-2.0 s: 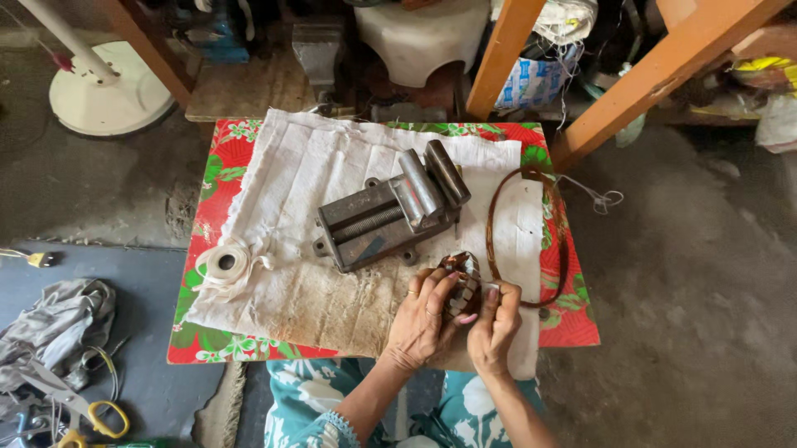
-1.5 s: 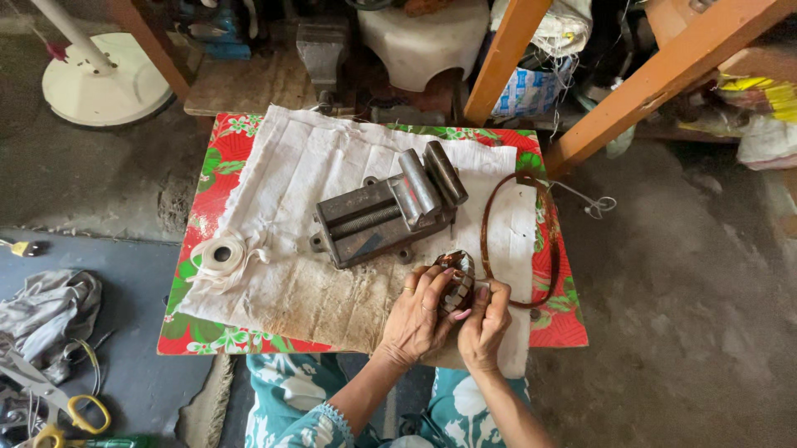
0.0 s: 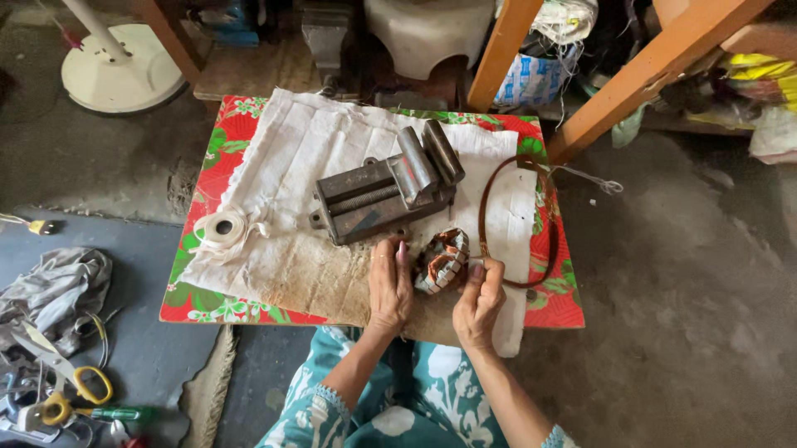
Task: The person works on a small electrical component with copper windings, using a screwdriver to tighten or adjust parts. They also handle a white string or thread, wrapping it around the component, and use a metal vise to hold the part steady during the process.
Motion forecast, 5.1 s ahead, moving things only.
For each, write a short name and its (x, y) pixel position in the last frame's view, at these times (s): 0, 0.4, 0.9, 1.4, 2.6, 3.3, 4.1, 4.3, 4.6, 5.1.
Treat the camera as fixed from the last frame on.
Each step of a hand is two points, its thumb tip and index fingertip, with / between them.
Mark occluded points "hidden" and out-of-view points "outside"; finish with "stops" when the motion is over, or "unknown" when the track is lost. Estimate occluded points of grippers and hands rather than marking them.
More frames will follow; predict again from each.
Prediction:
white insulation paper strip: (476, 261) (470, 258) (470, 259) (468, 265) (478, 263) (479, 224) stops
left hand: (402, 244)/(401, 236) (418, 244)/(412, 243) (429, 241)/(415, 250) (424, 240)/(412, 256) (414, 250)/(408, 254) (419, 233)/(418, 215) (431, 221)/(423, 225) (426, 219)/(418, 226) stops
right hand: (478, 262)/(473, 262) (474, 262)/(472, 261) (474, 264)/(471, 263) (468, 269)/(469, 262) (480, 264)/(475, 262) (479, 226)/(475, 231) stops

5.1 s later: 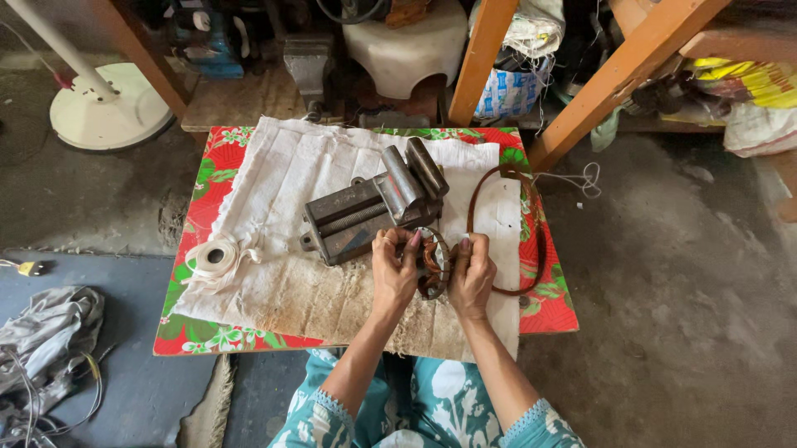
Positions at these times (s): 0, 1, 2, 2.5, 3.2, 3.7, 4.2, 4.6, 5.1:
left hand: (417, 235)/(411, 243) (389, 234)/(398, 219) (453, 274)/(426, 231) (453, 288)/(428, 241) (451, 290)/(426, 244) (451, 291)/(432, 248) (453, 289)/(422, 249) (451, 292)/(423, 248) (451, 288)/(430, 247)
right hand: (466, 239)/(463, 243) (466, 238)/(464, 242) (466, 244)/(464, 248) (478, 258)/(472, 246) (450, 250)/(444, 244) (451, 252)/(446, 247) (447, 251)/(445, 245) (441, 252)/(442, 250) (445, 247)/(446, 245)

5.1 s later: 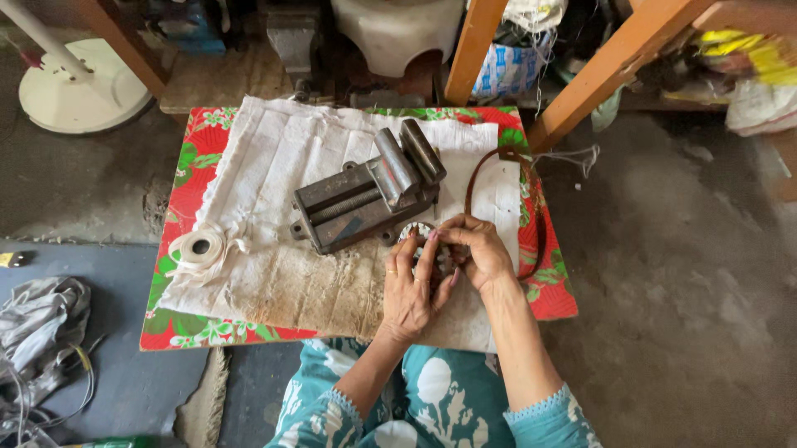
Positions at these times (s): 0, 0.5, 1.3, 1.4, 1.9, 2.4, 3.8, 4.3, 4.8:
left hand: (451, 280)/(430, 239) (453, 280)/(432, 239) (453, 283)/(431, 241) (453, 283)/(431, 241) (451, 280)/(431, 239) (448, 277)/(429, 240) (370, 218)/(367, 217) (358, 187)/(349, 192) (355, 184)/(345, 189)
right hand: (445, 237)/(446, 235) (455, 239)/(450, 232) (447, 239)/(449, 236) (451, 240)/(451, 235) (451, 241)/(449, 235) (449, 243)/(445, 237) (468, 256)/(479, 241) (471, 252)/(475, 248) (472, 249)/(480, 245)

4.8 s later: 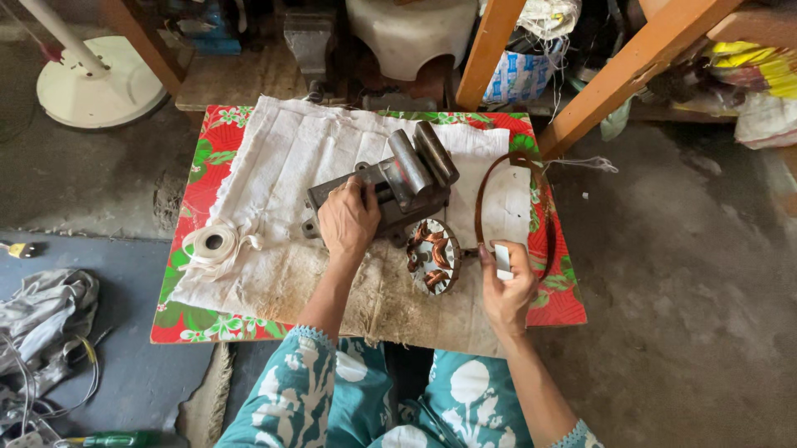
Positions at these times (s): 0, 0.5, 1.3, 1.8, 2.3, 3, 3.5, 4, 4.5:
copper-wound motor stator with shaft: (433, 256) (430, 256) (432, 255) (425, 269) (411, 280) (418, 269) (416, 257) (422, 254) (428, 249)
white insulation paper strip: (502, 260) (459, 251) (445, 252) (456, 282) (435, 294) (440, 275) (441, 256) (443, 248) (457, 249)
left hand: (369, 185)/(359, 189) (368, 184)/(358, 190) (369, 184)/(359, 190) (362, 179)/(357, 184) (364, 183)/(357, 185) (366, 186)/(357, 190) (365, 186)/(359, 188) (393, 253)/(397, 242) (397, 248)/(393, 257)
right hand: (484, 252)/(493, 249) (423, 255)/(458, 231) (425, 254)/(449, 238) (428, 281)/(439, 212) (417, 288)/(411, 230) (419, 283)/(418, 223) (434, 259)/(418, 207) (454, 261)/(450, 225) (465, 246)/(472, 231)

